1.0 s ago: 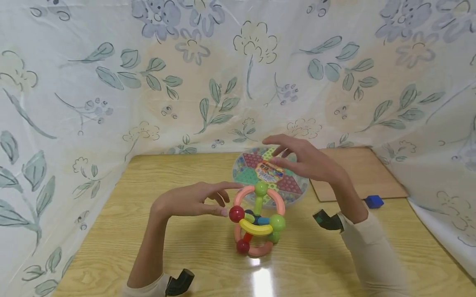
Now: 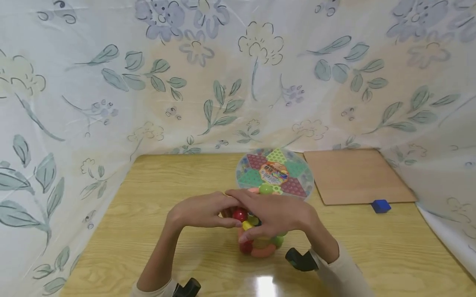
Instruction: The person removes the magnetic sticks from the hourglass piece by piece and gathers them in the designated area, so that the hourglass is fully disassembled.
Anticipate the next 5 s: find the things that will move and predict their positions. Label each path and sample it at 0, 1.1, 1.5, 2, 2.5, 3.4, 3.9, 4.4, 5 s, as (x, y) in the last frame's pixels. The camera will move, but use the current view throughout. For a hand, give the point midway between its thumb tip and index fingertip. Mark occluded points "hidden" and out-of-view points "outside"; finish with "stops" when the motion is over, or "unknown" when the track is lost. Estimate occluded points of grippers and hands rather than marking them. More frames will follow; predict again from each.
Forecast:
red magnetic ball: (239, 215) (243, 216) (243, 217) (240, 216) (233, 214) (189, 172) (162, 165) (152, 166) (162, 154)
left hand: (247, 223) (251, 223) (240, 224) (240, 224) (235, 222) (195, 174) (164, 163) (154, 163) (156, 166)
right hand: (232, 217) (240, 222) (239, 222) (240, 217) (239, 215) (244, 218) (243, 219) stops

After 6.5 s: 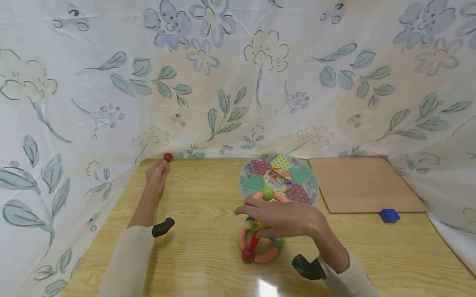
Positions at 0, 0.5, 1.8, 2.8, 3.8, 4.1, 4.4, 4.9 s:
pink curved magnetic stick: (257, 196) (257, 196) (257, 196) (257, 196) (241, 189) (236, 185) (221, 183) (175, 177)
colorful magnetic hourglass structure: (260, 237) (259, 237) (254, 241) (253, 226) stops
left hand: (165, 161) (223, 184) unknown
right hand: (248, 227) (246, 229) (227, 223) (257, 190) stops

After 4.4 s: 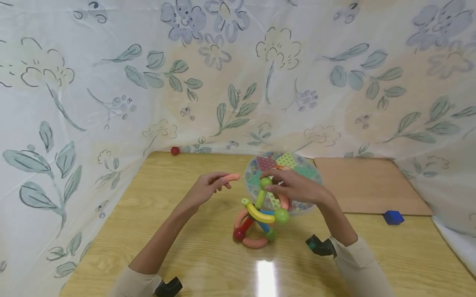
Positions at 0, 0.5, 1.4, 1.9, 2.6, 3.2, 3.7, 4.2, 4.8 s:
pink curved magnetic stick: (229, 177) (184, 170) (158, 170) stops
yellow curved magnetic stick: (259, 216) (259, 216) (259, 216) (259, 216) (265, 220) (265, 223) (243, 184) (200, 166) (171, 167)
left hand: (232, 176) (185, 171) (157, 177) (199, 162) (259, 223) (260, 220) (245, 188) (205, 167) (171, 169)

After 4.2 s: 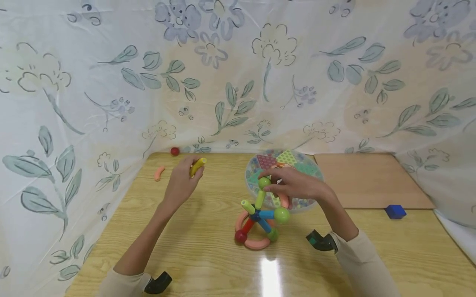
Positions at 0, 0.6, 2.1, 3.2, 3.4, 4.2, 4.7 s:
yellow curved magnetic stick: (197, 166) (170, 167) (163, 175) stops
green magnetic ball: (264, 183) (264, 183) (264, 183) (258, 182) (256, 182) (253, 181) (252, 181)
left hand: (203, 166) (170, 169) (195, 158) (264, 183) (262, 185) (258, 183) (258, 181)

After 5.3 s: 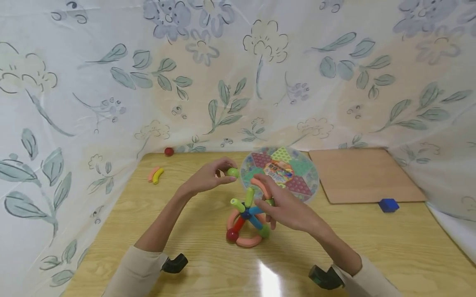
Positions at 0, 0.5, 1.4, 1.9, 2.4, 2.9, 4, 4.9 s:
green magnetic ball: (233, 173) (193, 163) (179, 149) stops
pink curved magnetic stick: (262, 186) (262, 186) (262, 186) (262, 186) (262, 186) (262, 186) (253, 187) (187, 167)
left hand: (237, 174) (196, 162) (180, 149) (177, 151) (177, 146) (229, 159) (249, 190) (184, 175)
right hand: (255, 189) (253, 190) (252, 192) (252, 191) (252, 191) (252, 193) (256, 205) (254, 206)

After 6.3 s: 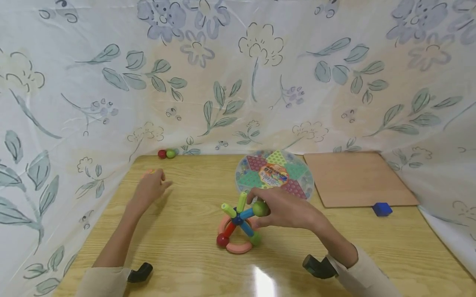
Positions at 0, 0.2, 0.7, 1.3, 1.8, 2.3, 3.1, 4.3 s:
green ball with blue stick: (260, 209) (259, 209) (250, 209) (248, 208) (246, 210) (229, 244) (191, 230) (197, 184)
left hand: (172, 183) (212, 204) (239, 220) (248, 216) (249, 216) (249, 212) (203, 229) (201, 201)
right hand: (251, 218) (252, 217) (247, 212) (249, 213) (260, 216) (248, 215) (248, 224) (196, 185)

